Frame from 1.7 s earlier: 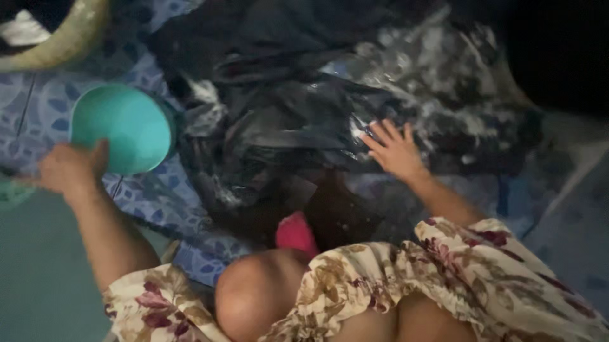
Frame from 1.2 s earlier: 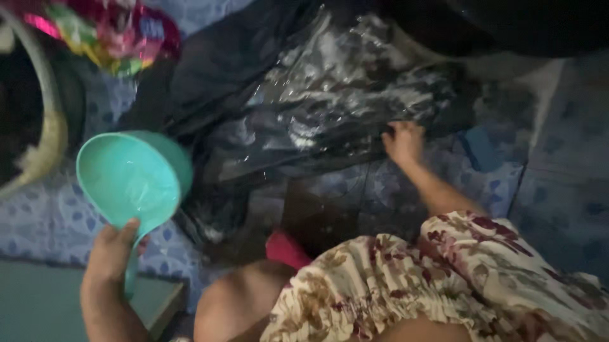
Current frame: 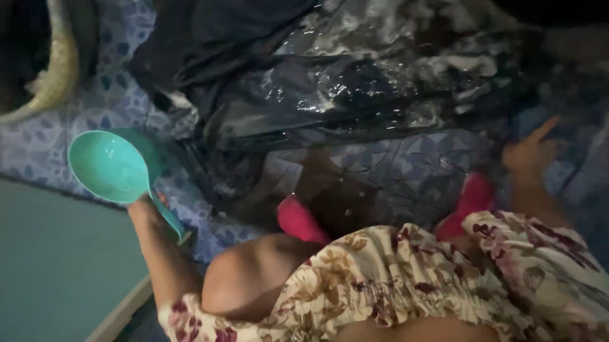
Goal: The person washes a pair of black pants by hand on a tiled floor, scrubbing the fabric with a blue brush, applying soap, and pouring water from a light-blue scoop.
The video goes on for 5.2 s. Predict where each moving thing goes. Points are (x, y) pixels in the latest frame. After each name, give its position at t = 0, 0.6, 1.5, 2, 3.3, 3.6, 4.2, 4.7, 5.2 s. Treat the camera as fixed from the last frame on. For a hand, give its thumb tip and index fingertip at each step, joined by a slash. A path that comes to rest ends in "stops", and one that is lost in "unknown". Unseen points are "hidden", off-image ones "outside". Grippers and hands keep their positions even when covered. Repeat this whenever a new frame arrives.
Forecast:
light-blue plastic scoop: (112, 170) (124, 178) stops
blue scrub brush: (529, 128) (505, 72) (524, 60) (558, 69) (374, 96) (461, 83) (372, 97) (462, 88) (373, 116)
black pants: (281, 90) (271, 87) (274, 94) (267, 83) (262, 92) (265, 101) (259, 94) (272, 100) (241, 95)
left hand: (148, 189)/(152, 188) (270, 152)/(268, 137) (281, 152)/(275, 146) (273, 126)/(269, 132) (289, 163)/(294, 156) (290, 169)/(293, 164) (283, 155)/(276, 146) (357, 101)/(361, 82) (305, 131)/(297, 117)
right hand: (515, 148)/(577, 127) (464, 86)/(485, 63) (475, 89)/(491, 62) (487, 101)/(510, 88) (354, 117)/(373, 120) (404, 107)/(404, 92) (344, 120)/(369, 109) (426, 100)/(434, 104) (383, 116)/(384, 91)

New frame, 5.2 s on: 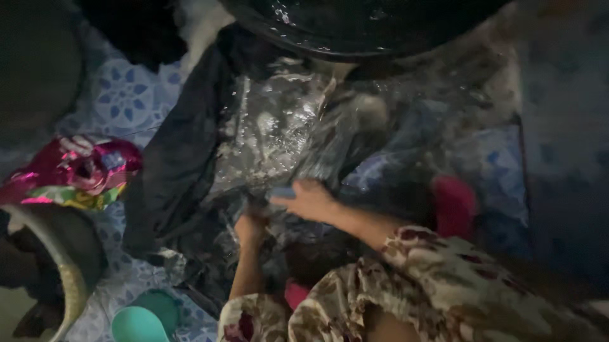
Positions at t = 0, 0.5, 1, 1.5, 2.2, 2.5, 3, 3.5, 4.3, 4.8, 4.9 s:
blue scrub brush: (285, 194) (290, 170) (298, 135) (338, 100) (305, 148) (287, 168) (306, 194) (299, 138) (334, 90) (286, 104) (294, 108)
black pants: (209, 209) (206, 203) (201, 207) (200, 204) (206, 191) (205, 196) (199, 190) (198, 193) (190, 211) (190, 205) (193, 204)
left hand: (267, 214)/(256, 206) (248, 219)/(244, 218) (244, 219)/(238, 219) (294, 193)/(291, 195) (288, 200)/(286, 198) (294, 205)/(291, 204) (290, 200)/(289, 201) (288, 203)/(286, 202) (344, 153)/(327, 141) (316, 165)/(315, 165) (319, 167)/(319, 169)
right hand: (307, 180)/(297, 162) (302, 173)/(301, 166) (308, 165)/(290, 142) (332, 116)/(324, 96) (301, 156)/(314, 142) (291, 162)/(292, 133) (300, 185)/(315, 157) (290, 154)/(309, 133) (337, 102)/(330, 76) (289, 137)/(295, 127) (296, 132)/(277, 117)

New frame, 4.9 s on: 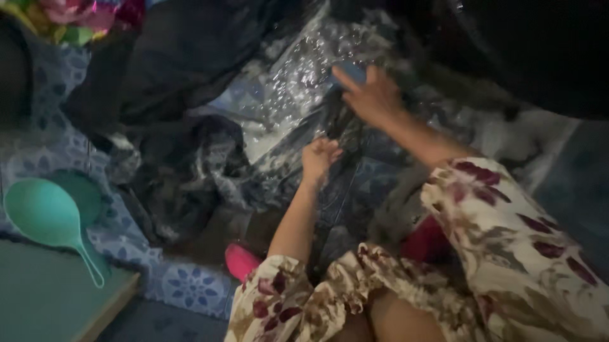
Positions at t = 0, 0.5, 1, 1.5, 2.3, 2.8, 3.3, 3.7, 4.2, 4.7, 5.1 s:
blue scrub brush: (352, 75) (353, 73) (334, 130) (343, 59) (350, 34) (327, 119) (349, 84) (347, 90) (437, 94) (472, 86) (409, 101)
left hand: (334, 146)/(333, 148) (330, 144)/(333, 146) (332, 141)/(336, 142) (329, 141)/(331, 146) (329, 142)/(328, 145) (334, 138)/(334, 139) (314, 116)/(318, 121) (326, 94)/(311, 87) (365, 79)/(350, 52) (296, 168)/(288, 166) (293, 174)/(284, 175)
right hand: (340, 101)/(330, 75) (344, 99)/(341, 72) (324, 115)/(345, 79) (332, 90)/(331, 64) (334, 69)/(335, 38) (324, 87)/(351, 61) (351, 107)/(336, 98) (343, 119)/(338, 109) (409, 103)/(416, 95) (433, 94)/(434, 89) (392, 109)/(403, 106)

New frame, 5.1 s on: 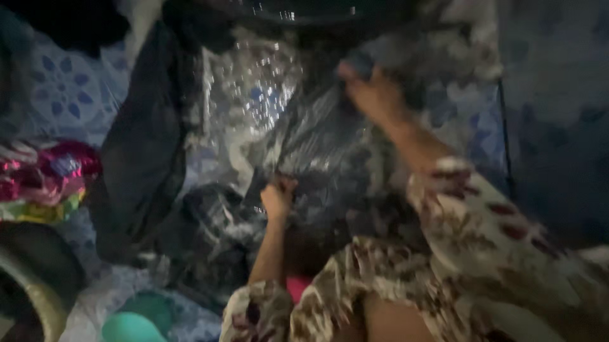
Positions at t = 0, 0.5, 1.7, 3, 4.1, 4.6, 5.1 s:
light-blue plastic scoop: (131, 330) (131, 330) (131, 330) (102, 330) (139, 185) (179, 177) (194, 165)
blue scrub brush: (359, 66) (383, 38) (300, 111) (280, 132) hidden (280, 167) hidden
black pants: (186, 195) (187, 191) (181, 182) (150, 236) stops
left hand: (295, 182)/(288, 188) (293, 181)/(285, 182) (297, 172)/(290, 175) (173, 279)/(172, 282) (239, 155)/(228, 154) (231, 128)/(236, 124) (262, 128)/(247, 120)
right hand: (346, 83)/(357, 73) (355, 79)/(359, 57) (297, 119)/(298, 101) (281, 147)/(275, 116) (224, 122)/(226, 114) (239, 127)/(246, 122) (255, 129)/(255, 134)

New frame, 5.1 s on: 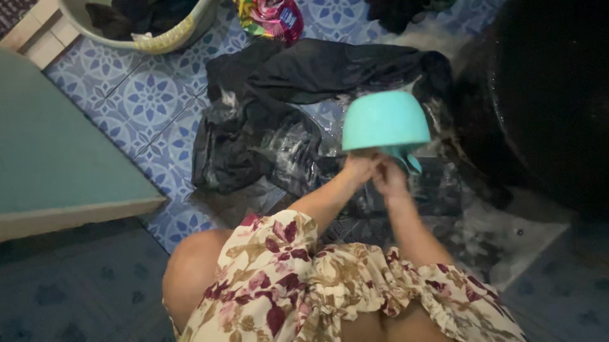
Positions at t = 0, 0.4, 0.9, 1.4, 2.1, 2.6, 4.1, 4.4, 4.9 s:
light-blue plastic scoop: (385, 123) (379, 157) (205, 94) (166, 129) (184, 63) stops
blue scrub brush: hidden hidden hidden hidden (375, 196) (375, 177) hidden (373, 126) (388, 140)
black pants: (285, 114) (285, 114) (285, 114) (285, 114) (321, 118) (312, 115) (357, 41) stops
left hand: (383, 155)/(384, 141) (390, 155)/(394, 143) (231, 103)/(228, 100) (185, 136)/(193, 134) (348, 185)/(329, 157) (331, 173)/(324, 172) (460, 83)/(454, 73) (401, 80)/(397, 75) (316, 111)/(309, 105)
right hand: (380, 150)/(377, 152) (382, 145)/(378, 150) (374, 156)/(378, 168) (374, 163)/(372, 171) (380, 206)/(389, 178) (367, 182)/(374, 175) (548, 149)/(543, 144) outside (376, 135)/(384, 116)

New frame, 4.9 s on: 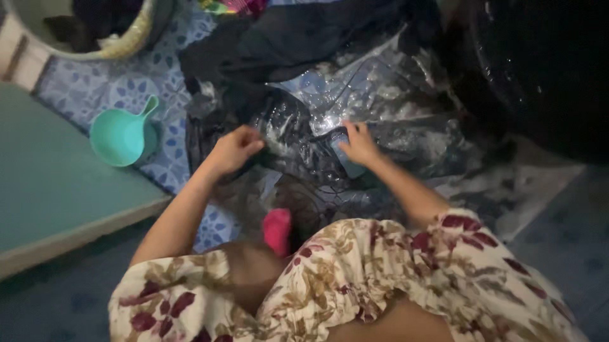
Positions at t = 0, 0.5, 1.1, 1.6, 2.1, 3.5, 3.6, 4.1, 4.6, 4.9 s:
blue scrub brush: (346, 155) (371, 135) (387, 130) (446, 133) (409, 143) (450, 135) (333, 143) (435, 130) (487, 146) (322, 144)
black pants: (262, 95) (250, 81) (260, 85) (271, 88) (273, 94) (267, 101) (271, 97) (266, 101) (262, 88) (273, 80)
left hand: (260, 144)/(255, 136) (316, 144)/(315, 135) (280, 171)/(282, 156) (256, 158)/(258, 150) (251, 159)/(253, 159) (249, 174)/(250, 172) (250, 172)/(251, 171) (248, 171)/(249, 170) (252, 159)/(253, 159) (253, 159)/(255, 157)
right hand: (338, 145)/(343, 123) (372, 166)/(387, 127) (385, 152)/(408, 121) (430, 143)/(455, 122) (385, 158)/(387, 144) (419, 146)/(437, 133) (343, 153)/(352, 135) (409, 145)/(423, 136) (447, 149)/(470, 138) (326, 162)/(321, 145)

